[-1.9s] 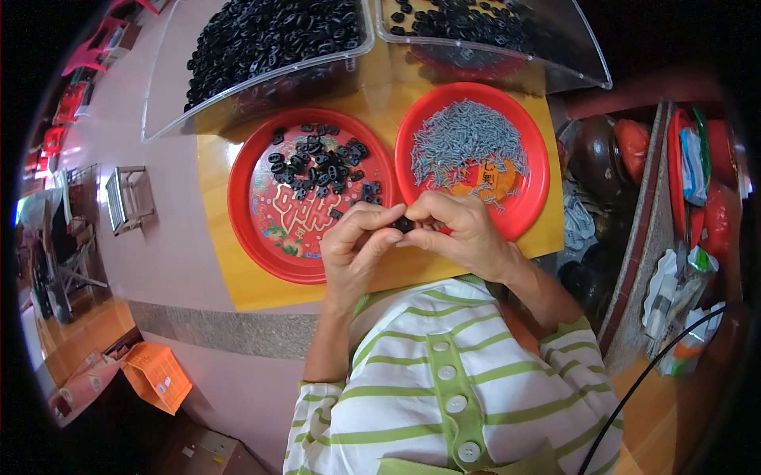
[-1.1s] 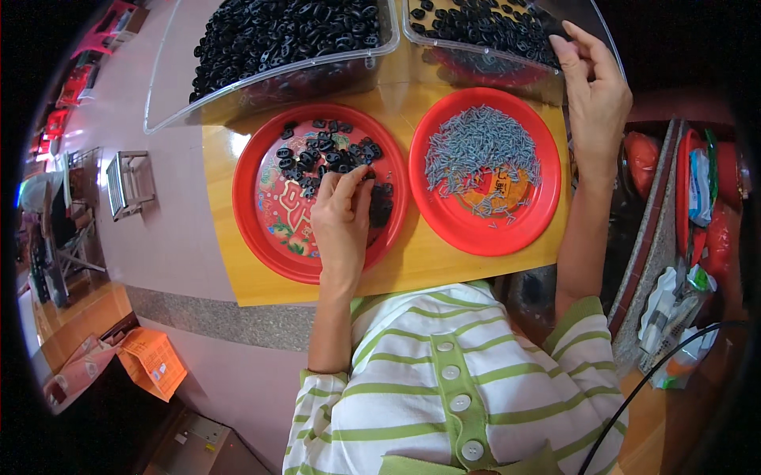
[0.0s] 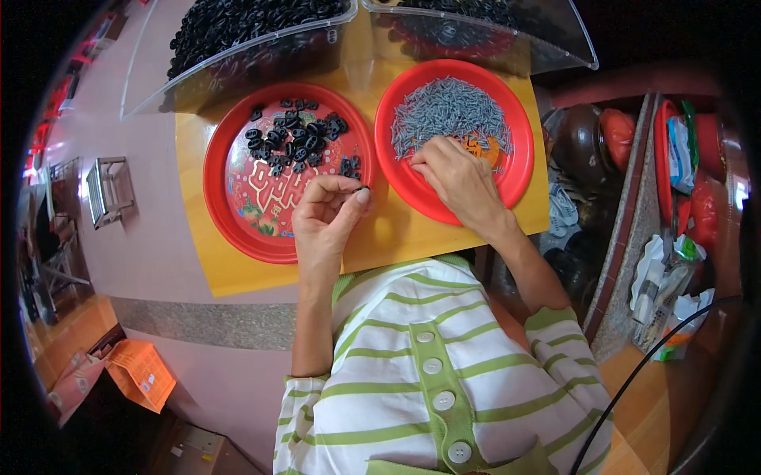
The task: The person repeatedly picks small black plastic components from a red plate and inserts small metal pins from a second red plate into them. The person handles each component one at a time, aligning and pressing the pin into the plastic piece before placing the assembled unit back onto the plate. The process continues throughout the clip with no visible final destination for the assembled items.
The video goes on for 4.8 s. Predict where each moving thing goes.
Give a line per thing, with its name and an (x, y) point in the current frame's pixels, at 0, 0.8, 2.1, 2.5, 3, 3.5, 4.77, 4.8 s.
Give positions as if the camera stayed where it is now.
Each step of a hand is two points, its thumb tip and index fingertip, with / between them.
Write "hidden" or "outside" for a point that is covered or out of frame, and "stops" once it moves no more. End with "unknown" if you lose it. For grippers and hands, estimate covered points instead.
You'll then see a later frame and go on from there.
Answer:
small black plastic piece: (364, 190) (393, 189) hidden (427, 180) (427, 173) (425, 171) (411, 183) (410, 183)
small metal pin: hidden (410, 176) (433, 181) (436, 177) (435, 172) (431, 172) (439, 175) (440, 175)
left hand: (362, 192)/(354, 185) (394, 191)/(392, 184) (428, 186)/(420, 190) (429, 185)/(425, 174) (427, 181)/(427, 172) (420, 180)/(422, 171) (419, 181)/(423, 161) (417, 182)/(420, 158)
right hand: (422, 169)/(426, 163) (423, 176)/(428, 170) (443, 181)/(450, 175) (445, 181)/(451, 177) (445, 175)/(447, 175) (440, 179)/(445, 174) (453, 182)/(455, 174) (453, 182)/(455, 173)

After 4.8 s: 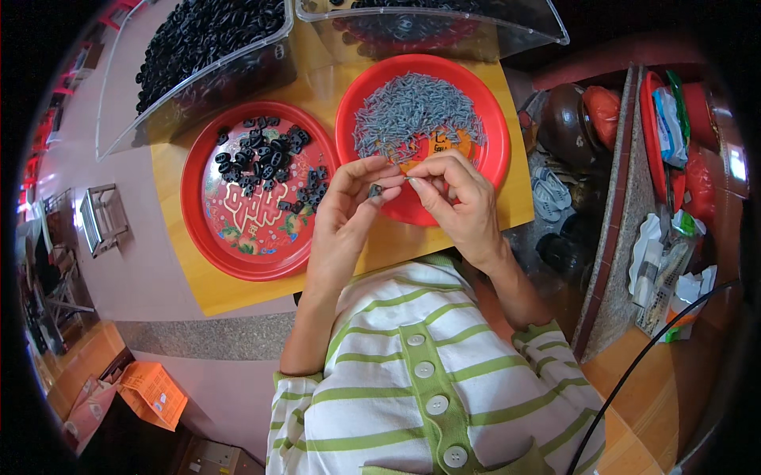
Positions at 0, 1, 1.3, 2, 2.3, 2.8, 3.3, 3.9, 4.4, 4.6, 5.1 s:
small black plastic piece: (375, 190) (350, 183) (347, 185) (327, 185) (332, 188) (335, 192) (332, 190) (285, 199) (281, 199) (288, 195) (307, 191)
small metal pin: (405, 178) (367, 183) (362, 180) (339, 183) (339, 185) (339, 191) (335, 191) hidden hidden hidden hidden
oval black plastic piece: hidden hidden hidden hidden hidden hidden hidden (276, 157) (285, 166) (297, 178) (314, 180)
left hand: (381, 189)/(384, 163) (347, 190)/(354, 178) (340, 186)/(342, 171) (323, 190)/(334, 179) (323, 194)/(337, 188) (329, 197)/(340, 189) (329, 196)/(338, 183) (280, 206)/(288, 196) (278, 204)/(285, 195) (284, 201)/(291, 191) (303, 197)/(309, 188)
right hand: (420, 184)/(421, 175) (384, 187)/(383, 178) (378, 184)/(376, 174) (357, 183)/(355, 173) (353, 186)/(353, 176) (354, 191)/(354, 182) (347, 191)/(349, 185) (289, 162)/(284, 151) (290, 173)/(290, 158) (306, 178)/(300, 168) (327, 182)/(319, 171)

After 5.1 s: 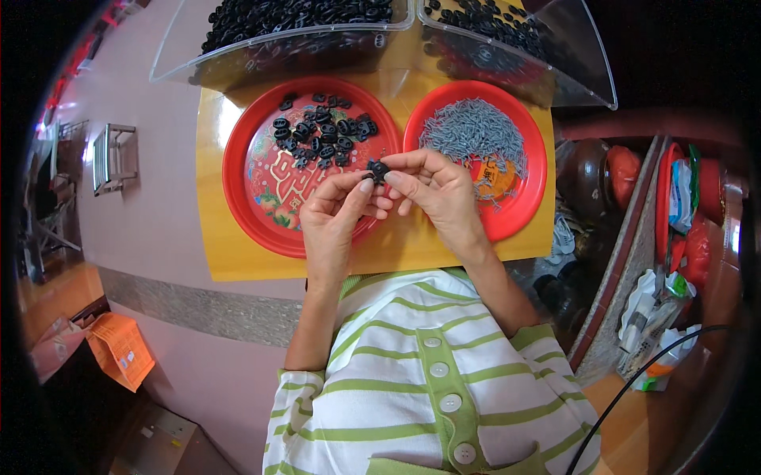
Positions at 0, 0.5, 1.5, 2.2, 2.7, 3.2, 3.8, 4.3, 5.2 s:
small black plastic piece: (369, 178) (380, 179) (389, 192) (400, 214) (564, 41) hidden hidden hidden hidden
oval black plastic piece: (380, 170) (387, 174) (393, 191) (402, 214) (567, 40) hidden hidden hidden hidden
small black plastic piece: hidden hidden hidden hidden (341, 158) (342, 159) (357, 180) (374, 185) (395, 198)
small metal pin: hidden hidden hidden hidden hidden hidden hidden (434, 193) (398, 188)
left hand: (364, 183)/(370, 176) (375, 185)/(382, 177) (382, 194)/(385, 172) (393, 217)/(394, 196) (336, 167)/(335, 154) (339, 167)/(340, 152) (348, 183)/(345, 176) (370, 191)/(374, 183) (386, 191)/(392, 187)
right hand: (395, 175)/(387, 163) (398, 181)/(394, 172) (391, 209)/(400, 189) (396, 230)/(405, 211) (550, 52)/(564, 33) (471, 170)/(475, 166) (452, 205)/(458, 200) (442, 199)/(448, 193) (408, 193)/(407, 182)

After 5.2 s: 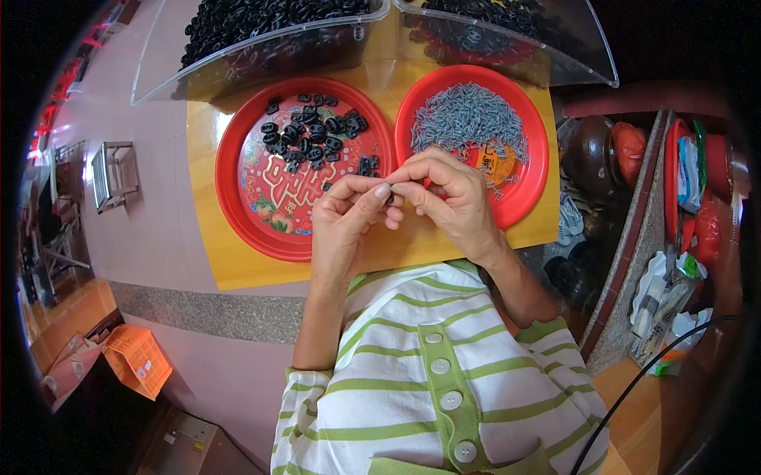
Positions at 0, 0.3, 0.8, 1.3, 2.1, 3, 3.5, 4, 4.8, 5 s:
small black plastic piece: (390, 195) (390, 192) (371, 188) (373, 185) (375, 180) (350, 180) (321, 184) (312, 192) (329, 190) (329, 181)
small metal pin: (391, 185) (393, 182) (383, 186) (384, 186) (384, 179) (359, 181) hidden hidden hidden hidden
oval black plastic piece: hidden hidden hidden hidden hidden hidden hidden (314, 156) (354, 148) (364, 152)
right hand: (403, 189)/(400, 178) (404, 182)/(402, 175) (398, 187)/(396, 180) (397, 186)/(395, 180) (396, 181)/(395, 172) (371, 184)/(369, 178) (349, 176)/(350, 176) (325, 166)/(321, 149) (358, 156)/(356, 146) (365, 161)/(362, 143)

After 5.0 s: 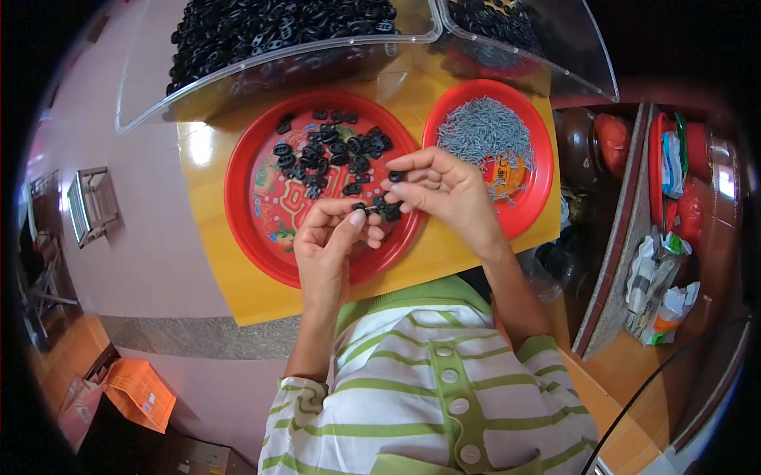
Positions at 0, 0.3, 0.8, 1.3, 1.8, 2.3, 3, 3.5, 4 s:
small black plastic piece: (359, 208) (377, 199) (409, 220) (416, 231) (412, 233) (410, 231) (417, 219) (426, 214) (432, 219)
oval black plastic piece: (396, 176) (410, 177) (436, 199) (446, 219) (437, 224) (431, 225) (426, 215) (430, 211) (435, 218)
left hand: (354, 213)/(356, 205) (375, 204)/(373, 197) (408, 227)/(405, 219) (414, 238)/(412, 229) (410, 240)/(411, 231) (408, 239)/(409, 231) (412, 229)/(415, 219) (421, 223)/(425, 214) (426, 225)/(429, 220)
right hand: (399, 186)/(391, 166) (412, 184)/(407, 163) (448, 203)/(434, 187) (459, 222)/(447, 202) (452, 231)/(443, 211) (444, 232)/(436, 212) (442, 220)/(431, 207) (444, 215)/(437, 203) (448, 226)/(443, 214)

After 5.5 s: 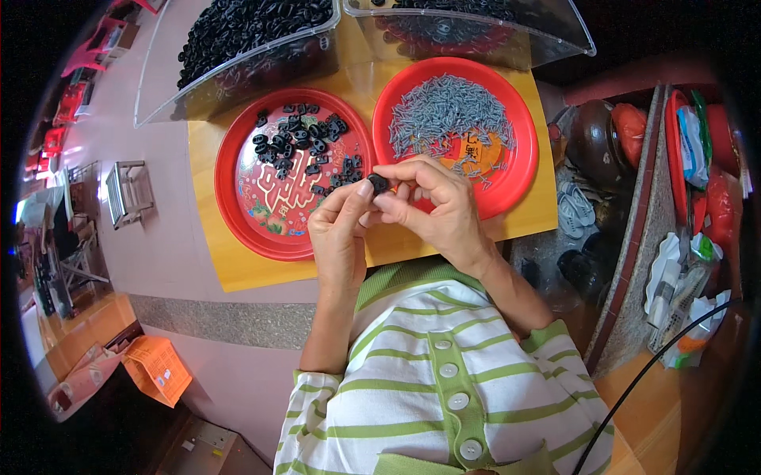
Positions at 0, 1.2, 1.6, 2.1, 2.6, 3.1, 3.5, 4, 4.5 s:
small black plastic piece: (377, 184) (397, 199) hidden hidden hidden hidden hidden hidden hidden
oval black plastic piece: (379, 183) (399, 199) (483, 27) hidden hidden hidden hidden hidden hidden
small black plastic piece: hidden hidden hidden (315, 171) (326, 179) (321, 178) (328, 179) (351, 180) (426, 177)
small metal pin: hidden hidden hidden hidden hidden (431, 154) (427, 164) (429, 163) (427, 170)
left hand: (363, 188)/(375, 182) (388, 206)/(388, 193) (325, 174)/(307, 153) (317, 175)/(309, 170) (320, 181)/(313, 176) (317, 180)/(313, 177) (322, 181)/(324, 175) (349, 185)/(353, 173) (421, 184)/(419, 171)
right hand: (391, 197)/(388, 176) (400, 215)/(399, 201) (477, 40)/(486, 22) (446, 127)/(447, 115) (432, 171)/(436, 164) (442, 159)/(441, 154) (440, 169)/(435, 162) (440, 163)/(433, 160) (441, 170)/(436, 169)

